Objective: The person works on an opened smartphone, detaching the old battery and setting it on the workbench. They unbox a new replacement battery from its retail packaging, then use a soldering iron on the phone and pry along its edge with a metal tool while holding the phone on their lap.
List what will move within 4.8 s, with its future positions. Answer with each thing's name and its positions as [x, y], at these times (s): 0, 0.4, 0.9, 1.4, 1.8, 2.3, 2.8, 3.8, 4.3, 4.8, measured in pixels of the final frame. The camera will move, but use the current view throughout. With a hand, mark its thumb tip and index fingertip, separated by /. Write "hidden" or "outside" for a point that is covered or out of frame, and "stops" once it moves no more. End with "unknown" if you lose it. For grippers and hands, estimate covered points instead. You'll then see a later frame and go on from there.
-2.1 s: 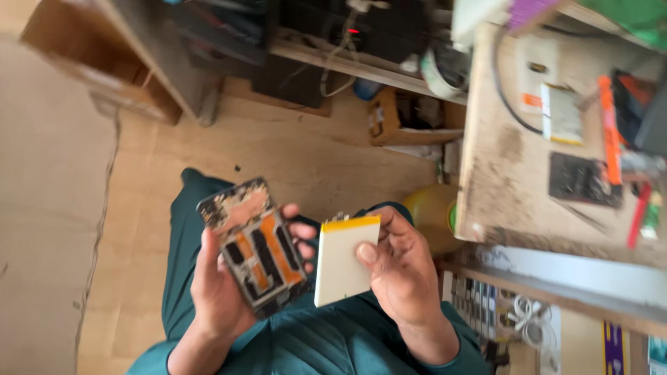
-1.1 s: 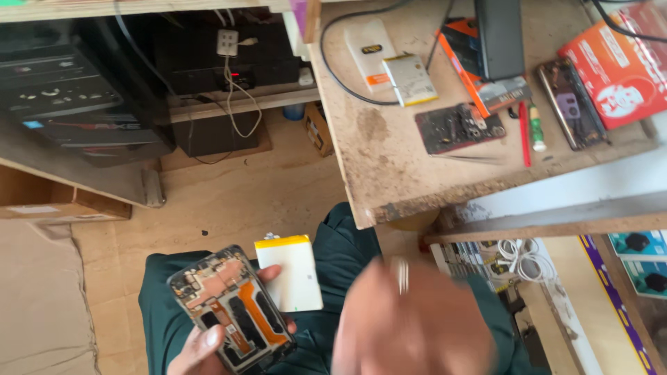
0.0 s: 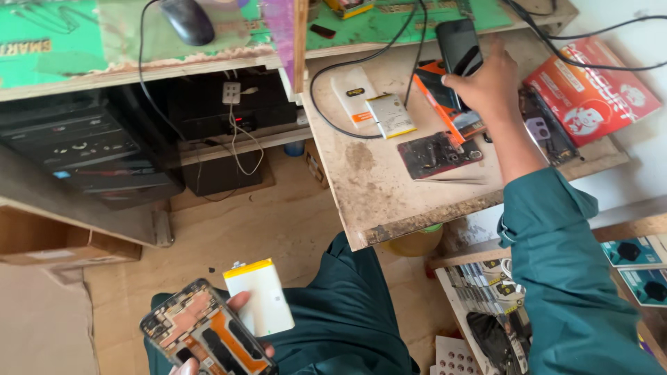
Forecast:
opened smartphone with exposed internals: [206, 333] [207, 335] [207, 332] [204, 335] [189, 343] [194, 322] outside outside hidden hidden
white battery with yellow top and green tab: [260, 298] [260, 298] [260, 299] [257, 296] [246, 301] [253, 264] [36, 101] [18, 57] hidden hidden
black smartphone: [461, 54] [500, 39] [490, 45] [476, 47] [476, 47] hidden hidden hidden hidden hidden
orange battery retail box: [446, 102] [446, 102] [446, 102] [450, 99] [469, 95] [379, 224] [332, 256] [301, 265] [263, 276] [219, 277]
left hand: [189, 346]/[213, 285] [195, 351]/[210, 290] [194, 346]/[211, 288] [188, 348]/[206, 289] [171, 349]/[194, 291] [176, 328]/[206, 260] outside outside unknown
right hand: [442, 74]/[496, 22] [475, 49]/outside [468, 59]/[526, 3] [435, 119]/[490, 78] [470, 133]/[529, 87] [359, 270]/[419, 206] [326, 312]/[369, 230] [297, 316]/[331, 233] [261, 332]/[293, 243] [210, 332]/[246, 245]

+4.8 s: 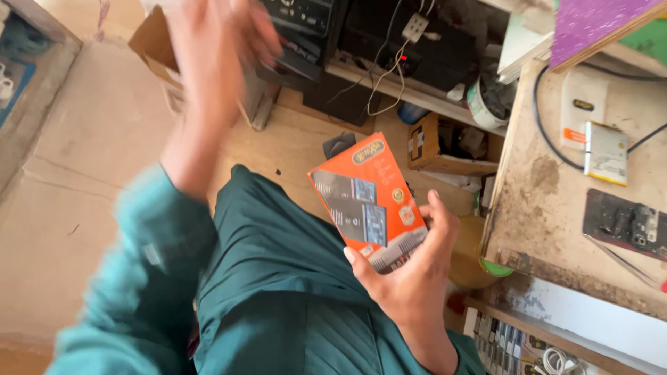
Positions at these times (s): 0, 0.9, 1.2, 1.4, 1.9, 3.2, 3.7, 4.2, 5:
orange battery retail box: [369, 203] [314, 217] [318, 226] [319, 229] [320, 236] [304, 226] [312, 210] [330, 225] [327, 221]
small crumpled piece of black tape: hidden [358, 212] [351, 220] [350, 227] [338, 238] [337, 228] [360, 211] [356, 214] [359, 223]
left hand: outside [308, 221]/[320, 197] [308, 213]/[328, 205] [310, 216]/[331, 210] [306, 220]/[335, 221] [289, 216]/[311, 202] [307, 201]/[261, 153] [321, 207]/[340, 215] [317, 210]/[331, 220]
right hand: [350, 249]/[435, 196] [365, 218]/[363, 214] [362, 222]/[354, 219] [368, 217]/[352, 217] [348, 227]/[344, 231] [355, 221]/[346, 209] [357, 218]/[355, 210] [350, 218]/[351, 214] [353, 220]/[355, 217]

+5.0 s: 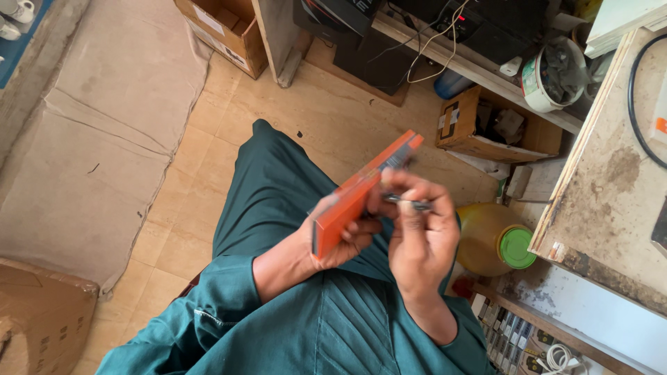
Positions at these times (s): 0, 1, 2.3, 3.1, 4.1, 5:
orange battery retail box: [365, 195] [352, 187] [342, 175] [346, 173] [365, 174] [308, 152]
left hand: [355, 181]/[371, 194] [359, 190]/[315, 113] [362, 191]/[290, 120] [376, 197]/[303, 115] [338, 195]/[316, 112] [248, 159]/[286, 140]
right hand: [405, 198]/[408, 195] [433, 190]/[421, 182] [378, 208]/[393, 191] [368, 211]/[400, 178] [413, 204]/[403, 182] outside

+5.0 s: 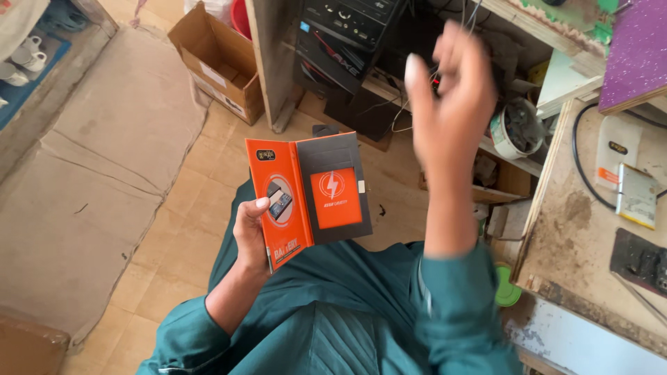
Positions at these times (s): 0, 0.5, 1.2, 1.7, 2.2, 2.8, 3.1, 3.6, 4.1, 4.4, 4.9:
white battery with yellow top and green tab: hidden hidden [478, 232] outside [626, 201] [648, 200] outside outside [609, 156] [633, 162] [603, 265]
worn silver-white battery with yellow edge: [637, 196] [637, 196] [637, 196] [637, 196] [637, 196] [626, 195] outside outside stops
orange battery retail box: [316, 195] [292, 203] [351, 209] [540, 221] [568, 236] [575, 241] [581, 242] [594, 245] [603, 235] stops
translucent battery sleeve with orange stripe: [617, 152] [617, 152] [617, 152] [617, 152] [617, 152] [617, 152] [617, 152] [617, 152] [603, 140] [624, 145] [613, 243]
left hand: [262, 201]/[294, 184] [235, 214]/[267, 199] [292, 206]/[327, 196] [505, 196]/[531, 194] [551, 210]/[542, 163] [567, 207]/[534, 144] [577, 211]/[543, 140] [585, 210]/[555, 137] [580, 222]/[557, 138] [551, 219]/[558, 169] [565, 244]/[578, 221]

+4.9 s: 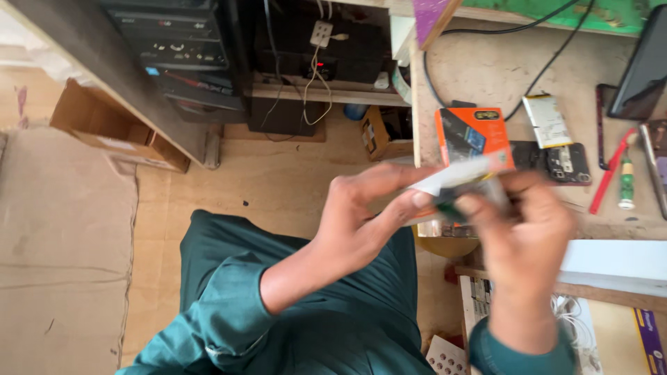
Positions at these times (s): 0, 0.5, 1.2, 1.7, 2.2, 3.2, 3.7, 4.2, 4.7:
white battery with yellow top and green tab: [474, 195] [406, 190] [352, 169] [347, 174] [356, 189] [354, 194] [353, 197] [342, 207] [329, 219]
translucent battery sleeve with orange stripe: [453, 179] [331, 217] [331, 234] [333, 223] [323, 229] [325, 233] [326, 235] [330, 241] [321, 245]
left hand: [418, 197]/[425, 168] [312, 204]/[314, 202] [320, 221]/[324, 218] [321, 223]/[320, 220] [312, 219]/[316, 213] [312, 225]/[318, 220] [314, 227]/[320, 221] [319, 230]/[326, 221] [305, 222]/[324, 222]
right hand: [469, 195]/[489, 189] [414, 183]/[433, 152] [370, 166]/[380, 133] [363, 173]/[378, 149] [370, 186]/[382, 162] [366, 187]/[370, 162] [364, 188]/[363, 165] [349, 198]/[349, 171] [327, 210]/[326, 192]

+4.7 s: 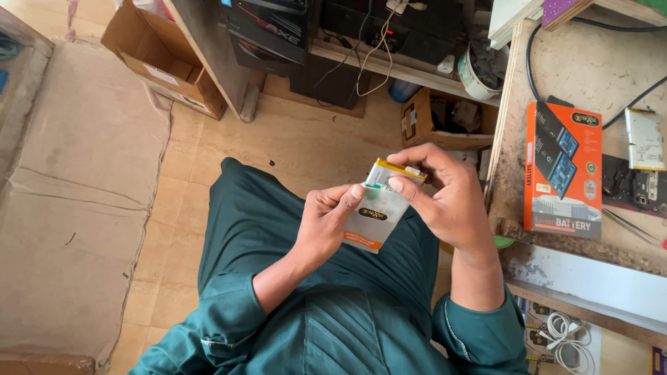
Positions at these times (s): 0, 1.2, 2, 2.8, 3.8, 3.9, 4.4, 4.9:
white battery with yellow top and green tab: [387, 192] [363, 209] [357, 219] [378, 207] [602, 238] [589, 234] [571, 262] [338, 252]
orange battery retail box: [564, 171] [564, 171] [564, 171] [564, 171] [556, 174] [551, 173] [534, 182] [284, 189]
translucent battery sleeve with orange stripe: [373, 217] [358, 219] [354, 225] [381, 205] [607, 230] [595, 227] [577, 253] [337, 248]
left hand: [359, 190]/[374, 195] [350, 190]/[364, 191] [347, 196]/[360, 199] [375, 219]/[383, 209] [527, 206]/[523, 165] [536, 199]/[526, 149] [510, 218]/[492, 130] [315, 214]/[238, 172]
right hand: [392, 181]/[394, 162] [367, 201]/[371, 187] [355, 207]/[363, 199] [379, 194]/[405, 178] [636, 208]/[632, 199] [620, 202]/[616, 195] [603, 221]/[599, 210] [335, 216]/[334, 218]

